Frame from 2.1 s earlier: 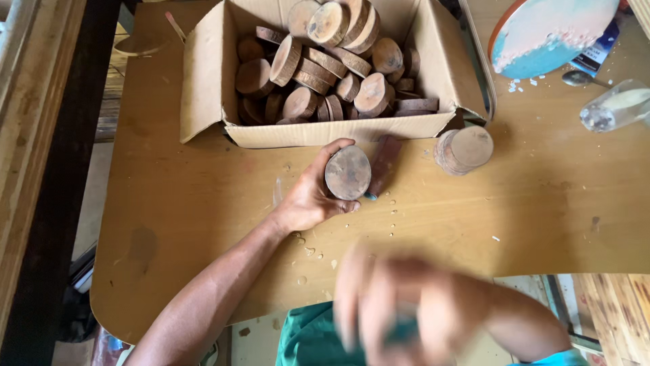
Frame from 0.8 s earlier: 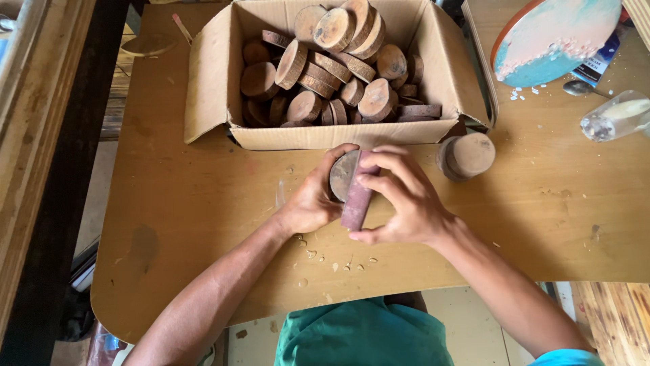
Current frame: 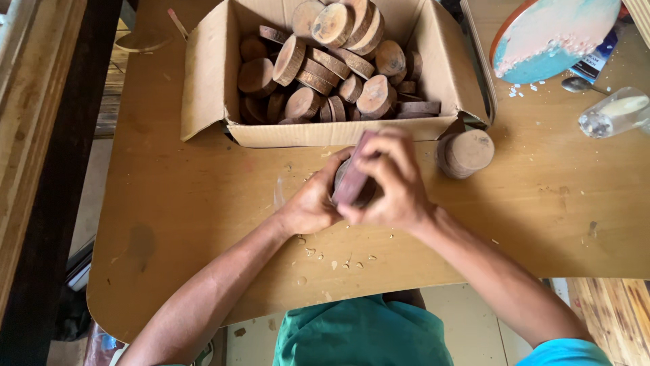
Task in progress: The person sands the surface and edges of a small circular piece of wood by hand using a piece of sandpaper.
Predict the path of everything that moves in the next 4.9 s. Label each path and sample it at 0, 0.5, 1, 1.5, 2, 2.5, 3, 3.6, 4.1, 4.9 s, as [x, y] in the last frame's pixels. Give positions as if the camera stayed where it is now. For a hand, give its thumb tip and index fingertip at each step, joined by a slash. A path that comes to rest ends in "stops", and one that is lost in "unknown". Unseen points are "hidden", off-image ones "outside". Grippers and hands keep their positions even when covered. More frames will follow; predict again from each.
maroon sandpaper roll: [355, 171] [359, 169] [366, 158] [369, 146] [370, 145] [354, 172] [356, 180] [379, 145] [376, 149] [384, 159]
right hand: [334, 201]/[359, 167] [338, 201]/[365, 165] [344, 191]/[372, 155] [348, 181]/[374, 144] [348, 173]/[374, 141] [338, 208]/[356, 168] [339, 223]/[351, 176] [355, 170]/[380, 138] [353, 174]/[379, 147] [365, 194]/[387, 158]

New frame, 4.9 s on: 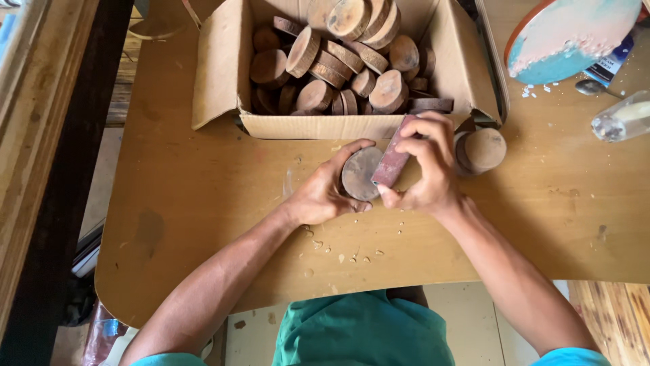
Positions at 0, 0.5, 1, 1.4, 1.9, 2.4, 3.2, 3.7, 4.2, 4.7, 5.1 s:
maroon sandpaper roll: [397, 151] [387, 158] [370, 175] [370, 171] [366, 176] [370, 165] [367, 164] [406, 128] [384, 157] [377, 163] [379, 163]
left hand: [369, 210]/[374, 144] [365, 208]/[369, 143] [366, 209]/[374, 146] [368, 213]/[376, 150] [372, 213]/[378, 145] [364, 210]/[374, 147] [362, 211]/[374, 145] [370, 212]/[375, 145] [368, 202]/[362, 137] stops
right hand: [377, 187]/[399, 152] [365, 187]/[388, 157] [347, 205]/[368, 178] [346, 203]/[367, 172] [344, 207]/[353, 182] [346, 195]/[359, 167] [343, 207]/[362, 160] [396, 153]/[404, 118] [395, 196]/[393, 147] [370, 210]/[386, 151] [376, 212]/[384, 151]

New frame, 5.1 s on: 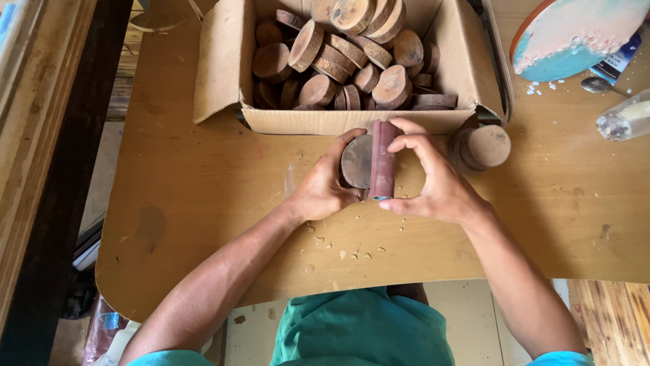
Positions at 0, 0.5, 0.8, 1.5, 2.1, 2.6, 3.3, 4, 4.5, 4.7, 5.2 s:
round wooden disc: [363, 162] [364, 165] [365, 169] stops
maroon sandpaper roll: [383, 160] [379, 155] [370, 160] [381, 153] [380, 151] [404, 128] [371, 164] [378, 162] [372, 160] [393, 134] [367, 160]
left hand: [365, 197]/[365, 130] [369, 201]/[369, 135] [369, 203]/[372, 139] [366, 204]/[375, 141] [366, 202]/[374, 136] [371, 207]/[378, 144] [365, 207]/[374, 143] [361, 203]/[376, 140] [360, 205]/[377, 142] [375, 206]/[379, 141] [368, 208]/[373, 142]
right hand: [379, 209]/[388, 147] [364, 193]/[374, 134] [349, 194]/[387, 137] [350, 181]/[398, 137] [350, 176]/[398, 132] [370, 153]/[421, 114] [342, 196]/[383, 150] [347, 191]/[390, 148] [340, 195]/[382, 148] [359, 161]/[405, 122] [338, 200]/[380, 151]

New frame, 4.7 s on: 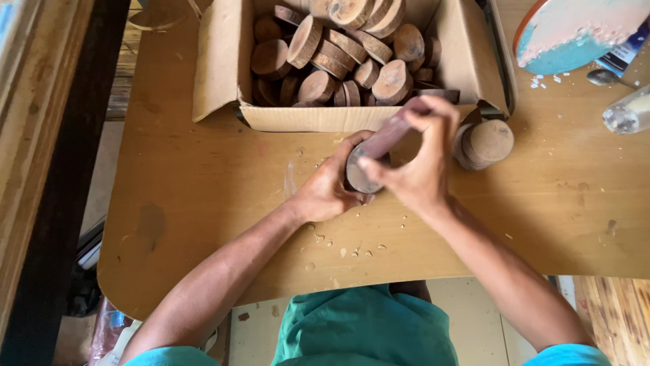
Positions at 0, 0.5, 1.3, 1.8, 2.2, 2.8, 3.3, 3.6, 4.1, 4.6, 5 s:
maroon sandpaper roll: [393, 130] [366, 157] [371, 151] [387, 126] [391, 134] [390, 147] [370, 155] [390, 128] [366, 153] [367, 152] [371, 143]
left hand: [375, 204]/[379, 137] [368, 205]/[373, 139] [367, 204]/[375, 140] [372, 205]/[374, 139] [371, 204]/[373, 137] [365, 197]/[370, 132] [371, 202]/[370, 133] [365, 200]/[371, 136] [367, 199]/[369, 132] [360, 195]/[370, 134] [361, 200]/[370, 134]
right hand: [358, 158]/[405, 118] [338, 198]/[380, 148] [343, 192]/[384, 142] [363, 167]/[406, 97] [380, 179]/[416, 113] [372, 190]/[416, 106] [356, 193]/[401, 120] [363, 165]/[423, 97] [349, 191]/[397, 117] [347, 190]/[394, 116] [350, 178]/[403, 108]

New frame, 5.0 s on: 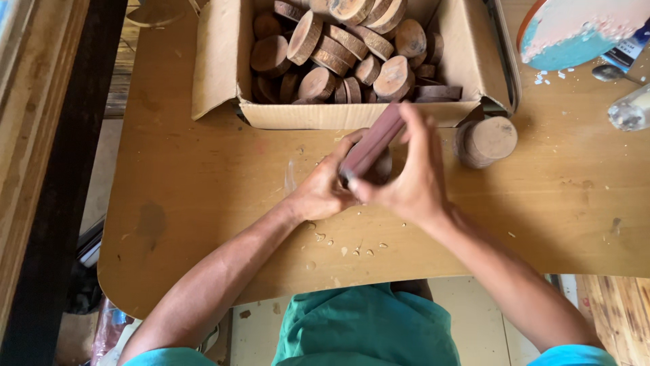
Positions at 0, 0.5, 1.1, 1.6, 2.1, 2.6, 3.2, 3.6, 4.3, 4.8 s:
maroon sandpaper roll: [373, 141] [395, 120] [369, 151] [367, 154] [381, 137] [400, 118] [371, 154] [379, 140] [413, 129] [399, 133]
left hand: [362, 199]/[372, 132] [368, 199]/[376, 141] [372, 203]/[376, 138] [371, 198]/[374, 133] [372, 204]/[378, 134] [374, 206]/[379, 139] [373, 200]/[376, 136] [373, 203]/[377, 134] [359, 154]/[374, 129] [377, 204]/[367, 121]
right hand: [351, 177]/[405, 106] [367, 158]/[429, 89] [348, 192]/[399, 113] [345, 196]/[398, 117] [358, 175]/[412, 100] [375, 159]/[436, 91] [351, 194]/[402, 115] [357, 181]/[407, 105] [415, 161]/[429, 97] [388, 184]/[430, 95]

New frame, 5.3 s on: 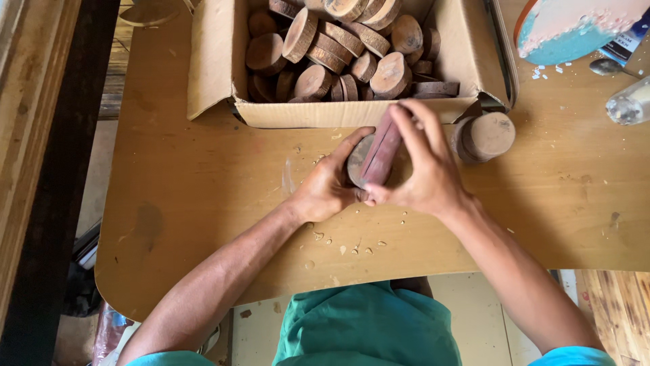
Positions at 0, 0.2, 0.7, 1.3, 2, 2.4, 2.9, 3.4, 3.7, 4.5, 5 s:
maroon sandpaper roll: [382, 148] [379, 155] [377, 168] [397, 128] [373, 154] [379, 144] [370, 159] [379, 145] [373, 156] [373, 159] [369, 161]
right hand: [362, 185]/[390, 107] [359, 194]/[388, 116] [352, 202]/[377, 138] [370, 149]/[398, 114] [343, 187]/[363, 150] [348, 175]/[369, 142] [338, 190]/[359, 157] [351, 165]/[372, 137] [343, 180]/[362, 154] [343, 182]/[364, 158] [337, 186]/[358, 156]

